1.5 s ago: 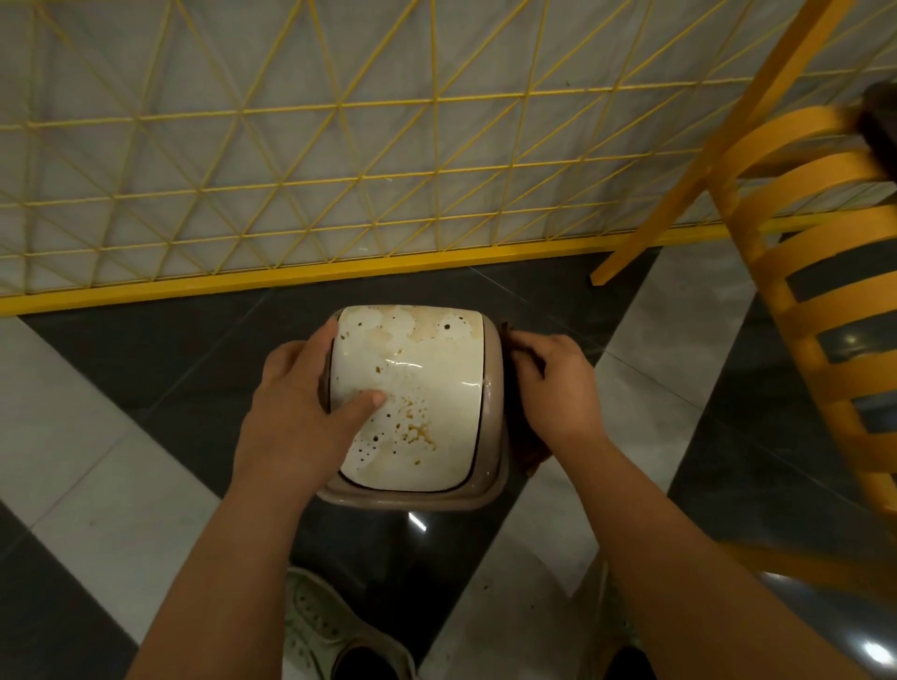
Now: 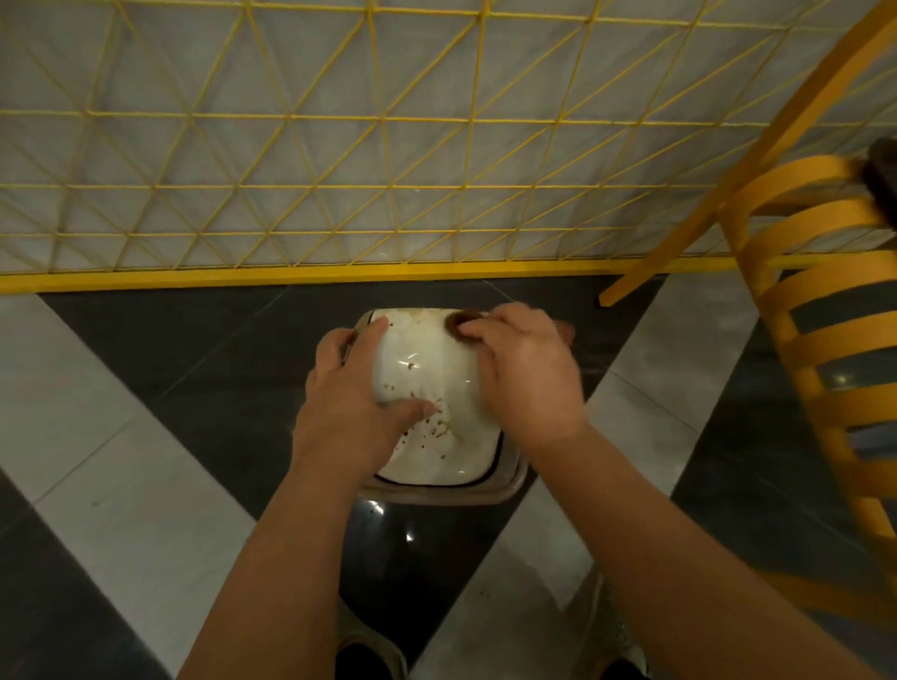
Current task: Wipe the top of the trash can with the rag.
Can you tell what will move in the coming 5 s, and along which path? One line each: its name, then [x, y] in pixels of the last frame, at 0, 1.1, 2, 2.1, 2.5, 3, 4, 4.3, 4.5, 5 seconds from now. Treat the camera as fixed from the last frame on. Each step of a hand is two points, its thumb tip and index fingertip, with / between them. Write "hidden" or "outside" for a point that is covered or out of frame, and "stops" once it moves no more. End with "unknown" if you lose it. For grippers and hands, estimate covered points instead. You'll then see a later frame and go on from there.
small brown trash can with white swing lid: [435, 405] [430, 408] [423, 402] [425, 402] [430, 403] [435, 403] [408, 423] [375, 435] [372, 432] [377, 428]
dark brown rag: [474, 328] [541, 451] [484, 338] [472, 350] [447, 358] [473, 374] [520, 441] [493, 478] [456, 447] [466, 389]
left hand: [429, 401]/[378, 314] [507, 459]/[490, 428] [434, 392]/[387, 302] [429, 402]/[385, 310] [431, 401]/[381, 310] [430, 404]/[382, 311] [373, 396]/[317, 354] [375, 376]/[307, 329] [432, 454]/[358, 332] [425, 451]/[355, 329]
right hand: [483, 345]/[467, 324] [556, 388]/[530, 366] [495, 336]/[483, 300] [469, 355]/[466, 308] [478, 396]/[442, 362] [506, 416]/[467, 386] [512, 442]/[499, 397] [500, 490]/[474, 446] [453, 478]/[447, 427] [456, 368]/[447, 382]

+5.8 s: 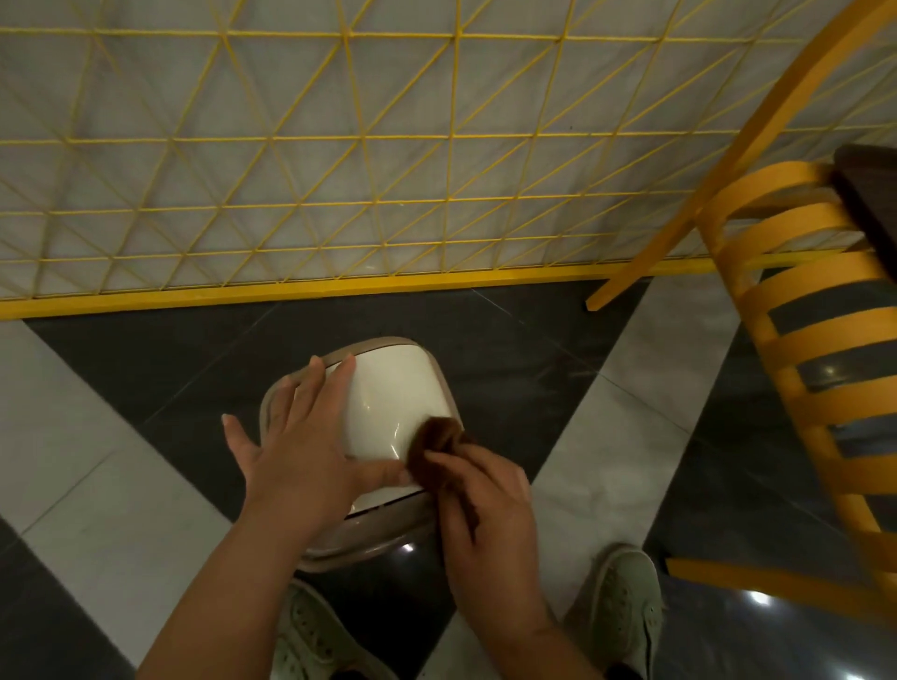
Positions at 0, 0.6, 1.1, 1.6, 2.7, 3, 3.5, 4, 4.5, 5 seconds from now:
small brown trash can with white swing lid: [364, 449] [359, 446] [346, 444] [342, 443] stops
dark brown rag: [436, 453] [458, 508] [400, 400] [433, 486] [443, 459] [435, 510] [426, 507] [399, 424] [393, 456] [402, 488]
left hand: [417, 462]/[343, 348] [388, 468]/[321, 338] [386, 473]/[324, 359] [381, 471]/[323, 357] [386, 464]/[325, 353] [376, 467]/[328, 352] [377, 468]/[332, 350] [380, 471]/[335, 351] [383, 468]/[333, 350] [372, 434]/[334, 352]
right hand: [444, 483]/[424, 447] [447, 519]/[433, 515] [403, 430]/[394, 395] [426, 487]/[420, 485] [436, 469]/[426, 459] [430, 520]/[413, 499] [416, 524]/[402, 501] [397, 455]/[384, 414] [396, 490]/[378, 446] [403, 519]/[383, 485]

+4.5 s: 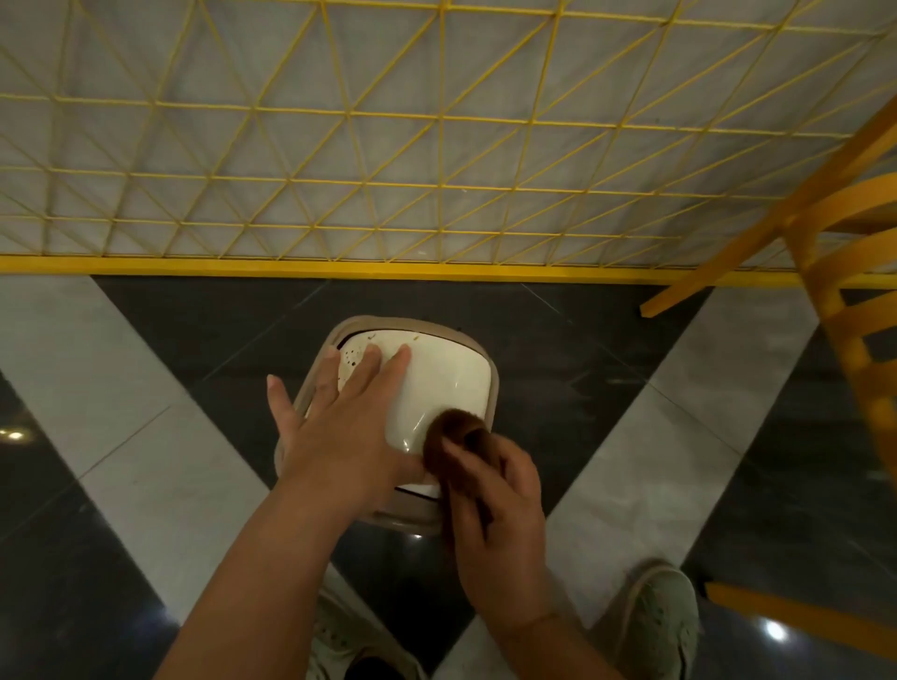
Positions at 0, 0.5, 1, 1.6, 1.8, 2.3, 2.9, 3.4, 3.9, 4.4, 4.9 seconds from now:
small brown trash can with white swing lid: [397, 421] [402, 420] [394, 420] [396, 420] [392, 418] [402, 445] [447, 446] [453, 438] [459, 438] [491, 464] [492, 463]
dark brown rag: [455, 444] [463, 477] [439, 525] [466, 376] [437, 323] [508, 392] [565, 468] [481, 406] [502, 404] [516, 422] [498, 408]
left hand: [442, 455]/[402, 331] [434, 420]/[402, 333] [428, 418]/[401, 330] [431, 422]/[407, 332] [430, 423]/[407, 331] [404, 463]/[276, 409] [338, 402]/[339, 418] [358, 415]/[350, 384] [367, 412]/[359, 381] [400, 397]/[413, 370] [398, 397]/[411, 371]
right hand: [454, 479]/[443, 433] [459, 509]/[446, 472] [454, 541]/[422, 527] [470, 406]/[458, 369] [435, 339]/[430, 319] [492, 387]/[499, 378] [558, 486]/[544, 444] [474, 410]/[463, 375] [506, 400]/[497, 372] [452, 463]/[424, 446] [470, 419]/[453, 400]

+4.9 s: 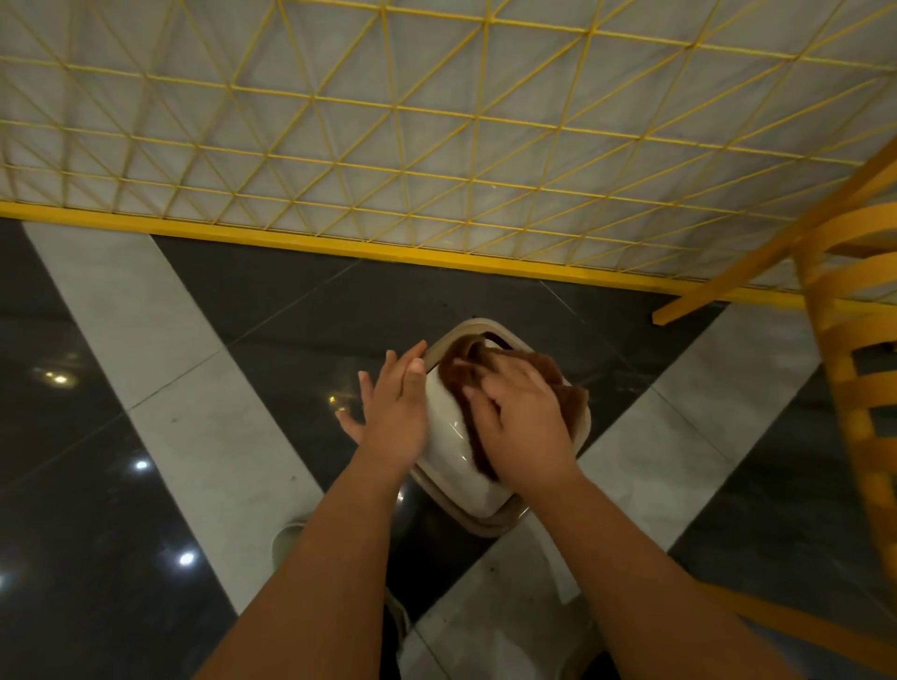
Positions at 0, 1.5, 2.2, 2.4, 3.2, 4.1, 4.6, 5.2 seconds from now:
small brown trash can with white swing lid: [488, 425] [482, 401] [486, 398] [487, 396] [480, 397] [480, 396] [487, 398] [468, 401]
dark brown rag: [498, 376] [560, 433] [542, 398] [536, 425] [518, 376] [502, 356] [538, 376] [521, 434]
left hand: [412, 357]/[426, 339] [446, 319]/[424, 293] [458, 359]/[427, 318] [455, 357]/[426, 316] [432, 375]/[396, 318] [433, 363]/[415, 324] [451, 361]/[420, 321] [447, 355]/[423, 309]
right hand: [472, 381]/[460, 365] [550, 445]/[546, 428] [536, 412]/[530, 392] [520, 446]/[517, 406] [463, 431]/[445, 392] [502, 380]/[484, 343] [526, 386]/[518, 373] [520, 449]/[513, 414]

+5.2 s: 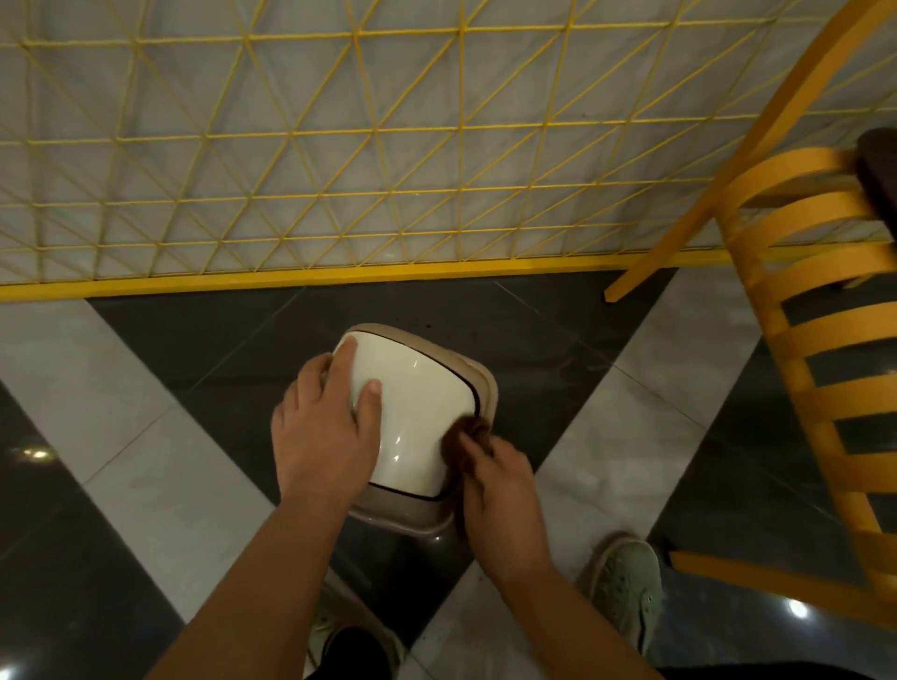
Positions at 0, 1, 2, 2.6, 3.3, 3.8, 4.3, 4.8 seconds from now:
dark brown rag: [465, 447] [492, 410] hidden hidden [471, 500] [430, 377] [449, 408] [515, 530]
left hand: [371, 383]/[342, 339] [353, 379]/[343, 339] [350, 381]/[339, 341] [353, 382]/[341, 343] [353, 379]/[340, 340] [346, 378]/[340, 341] [345, 377]/[339, 341] [322, 341]/[289, 290]
right hand: [465, 464]/[456, 428] [485, 422]/[480, 407] unknown

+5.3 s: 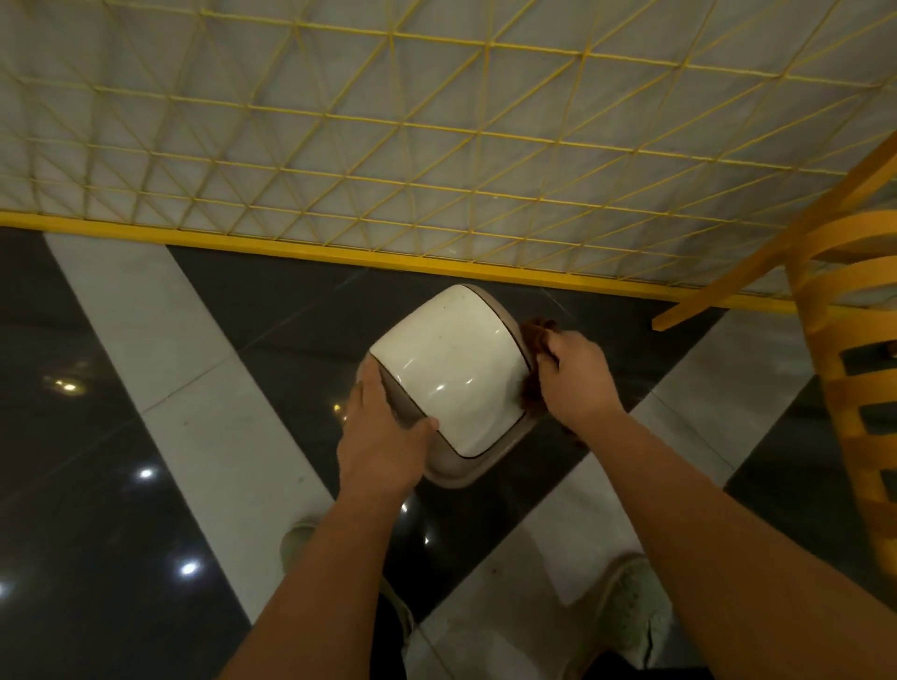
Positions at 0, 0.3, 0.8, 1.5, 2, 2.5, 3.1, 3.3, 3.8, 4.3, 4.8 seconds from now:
dark brown rag: [537, 362] [554, 414] [475, 381] [501, 347] [479, 393] [487, 412] [533, 444] [519, 438] [482, 465] [512, 440] [511, 280]
left hand: [440, 419]/[374, 348] [446, 414]/[384, 313] [423, 395]/[393, 315] [441, 409]/[393, 314] [437, 406]/[394, 310] [397, 346]/[400, 315] [396, 346]/[400, 314] [399, 347]/[401, 316] [471, 390]/[503, 401] [488, 370]/[489, 354] [434, 353]/[388, 334]
right hand: [547, 349]/[537, 340] [557, 396]/[548, 392] [416, 413]/[395, 361] [506, 369]/[491, 334] [493, 423]/[472, 384] [444, 458]/[416, 407] [482, 476]/[442, 440] [531, 448]/[494, 416] [461, 501]/[471, 409] [513, 412]/[502, 386] [505, 293]/[502, 262]

